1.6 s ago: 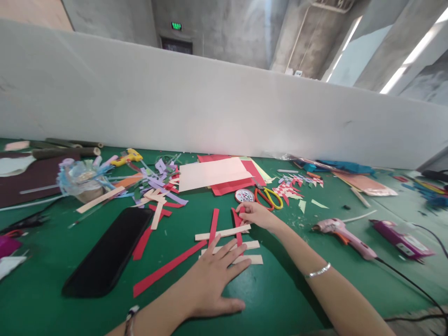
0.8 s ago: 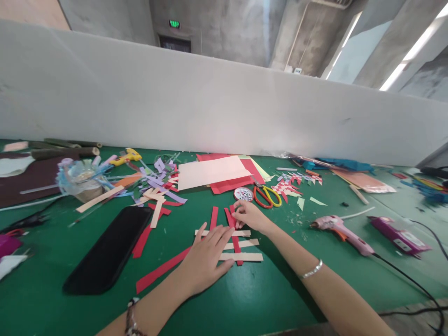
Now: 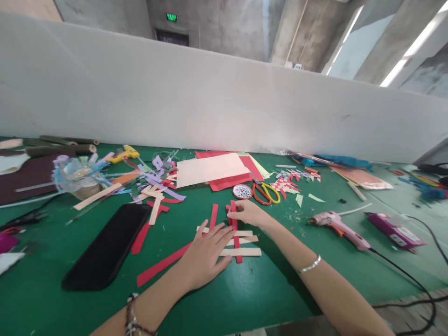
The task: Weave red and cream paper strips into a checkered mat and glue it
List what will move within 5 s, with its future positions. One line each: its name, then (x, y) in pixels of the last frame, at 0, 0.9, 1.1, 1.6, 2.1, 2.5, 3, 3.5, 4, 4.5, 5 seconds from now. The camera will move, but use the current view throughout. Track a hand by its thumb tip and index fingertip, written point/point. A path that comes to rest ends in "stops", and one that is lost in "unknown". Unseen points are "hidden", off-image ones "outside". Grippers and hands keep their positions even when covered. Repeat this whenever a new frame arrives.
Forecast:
cream paper strip: (226, 232) (220, 231) (221, 230) (222, 231) (232, 231) (236, 231) stops
left hand: (232, 256)/(238, 233) (234, 255)/(237, 232) (236, 252)/(236, 230) (235, 251)/(236, 231) (235, 252)/(236, 230) (236, 252)/(235, 230) (235, 252)/(234, 230) (235, 252)/(234, 230) (236, 252)/(235, 228) (214, 239)/(222, 220) (208, 292)/(224, 258)
right hand: (226, 216)/(230, 216) (238, 217)/(237, 215) (239, 236)/(239, 235) (242, 232)/(238, 231) (257, 229)/(250, 225) (249, 244)/(243, 244) (247, 238)/(247, 241) (249, 234)/(247, 238) (263, 235)/(252, 231) (255, 251)/(249, 244) (248, 253)/(243, 247)

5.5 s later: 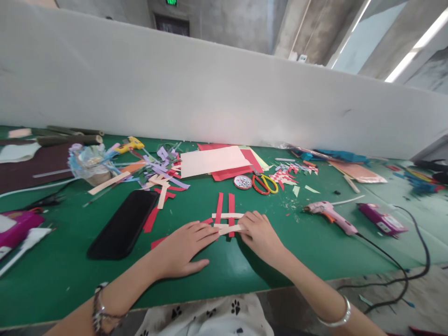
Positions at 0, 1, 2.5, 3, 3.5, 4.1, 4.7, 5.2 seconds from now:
cream paper strip: (236, 216) (240, 215) (233, 207) (231, 206) stops
cream paper strip: (230, 226) (233, 228) (235, 222) (240, 221) stops
cream paper strip: (229, 230) (232, 234) (235, 227) (239, 226) (239, 228) (238, 226) (240, 227) (240, 229)
left hand: (209, 262)/(225, 237) (209, 287)/(223, 237) (217, 256)/(226, 232) (221, 276)/(229, 237) (225, 282)/(232, 241) (226, 278)/(231, 242) (226, 278)/(232, 241) (219, 279)/(228, 242)
right hand: (242, 230)/(241, 233) (249, 232)/(247, 234) (254, 217)/(252, 220) (260, 210)/(258, 201) (260, 215)/(258, 209) (257, 208)/(254, 212) (261, 213)/(259, 215) (260, 216)/(258, 219)

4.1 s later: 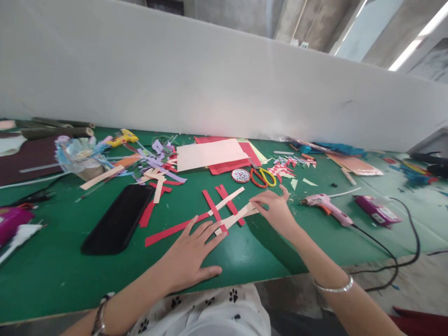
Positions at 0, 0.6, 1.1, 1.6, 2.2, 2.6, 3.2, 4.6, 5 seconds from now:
left hand: (223, 270)/(228, 235) (223, 270)/(229, 235) (216, 272)/(225, 235) (217, 249)/(225, 229) (219, 257)/(229, 231) (215, 259)/(227, 231) (215, 260)/(227, 232) (220, 249)/(229, 228) (220, 249)/(230, 229)
right hand: (255, 201)/(251, 205) (259, 206)/(256, 209) (257, 209)/(255, 212) (258, 219)/(254, 207) (258, 210)/(253, 202) (255, 204)/(251, 197) (252, 196)/(248, 194) (249, 203)/(246, 204) (245, 195)/(241, 193)

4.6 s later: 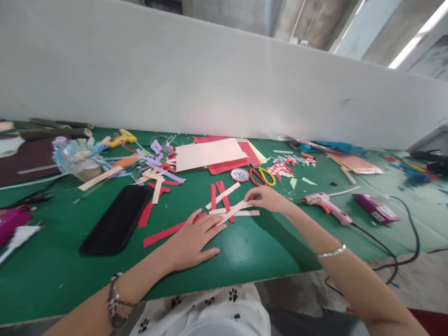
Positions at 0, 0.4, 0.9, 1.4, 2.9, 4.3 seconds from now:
red paper strip: (214, 203) (214, 203) (214, 203) (214, 203) (214, 203) (214, 213)
cream paper strip: (232, 212) (234, 216) (233, 216) (234, 215) (233, 217) (235, 222)
left hand: (219, 250)/(228, 228) (219, 249)/(229, 229) (218, 248)/(229, 229) (217, 247)/(228, 230) (217, 246)/(229, 231) (215, 233)/(227, 199)
right hand: (248, 203)/(245, 204) (244, 195)/(240, 193) (253, 216)/(248, 201) (250, 208)/(246, 199) (239, 215)/(240, 209) (248, 215)/(252, 222)

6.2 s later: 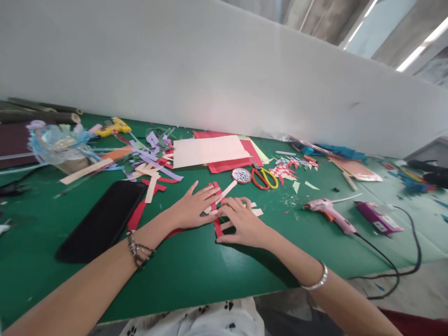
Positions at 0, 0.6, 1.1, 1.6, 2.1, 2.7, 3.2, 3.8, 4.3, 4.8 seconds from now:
red paper strip: (215, 213) (214, 209) (213, 208) (211, 204) stops
left hand: (220, 216)/(224, 195) (218, 222)/(224, 196) (216, 227)/(224, 197) (218, 219)/(224, 194) (225, 221)/(224, 193) unknown
right hand: (216, 244)/(218, 218) (219, 235)/(221, 222) (217, 231)/(219, 220) (224, 219)/(223, 209) (241, 214)/(241, 210) (243, 209)/(242, 214) (248, 204)/(242, 209) (237, 207)/(241, 213) (238, 204)/(238, 208) (241, 209)/(237, 214)

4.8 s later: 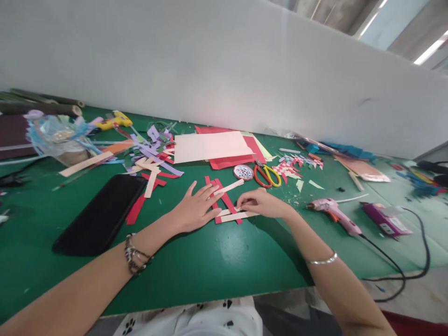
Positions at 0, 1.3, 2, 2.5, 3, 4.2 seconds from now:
red paper strip: (229, 203) (226, 200) (222, 200) (219, 199) stops
right hand: (242, 207)/(238, 211) (236, 225)/(233, 215) (232, 220)/(227, 215) (229, 222)/(226, 220) (226, 222)/(225, 220) (225, 221)/(219, 214)

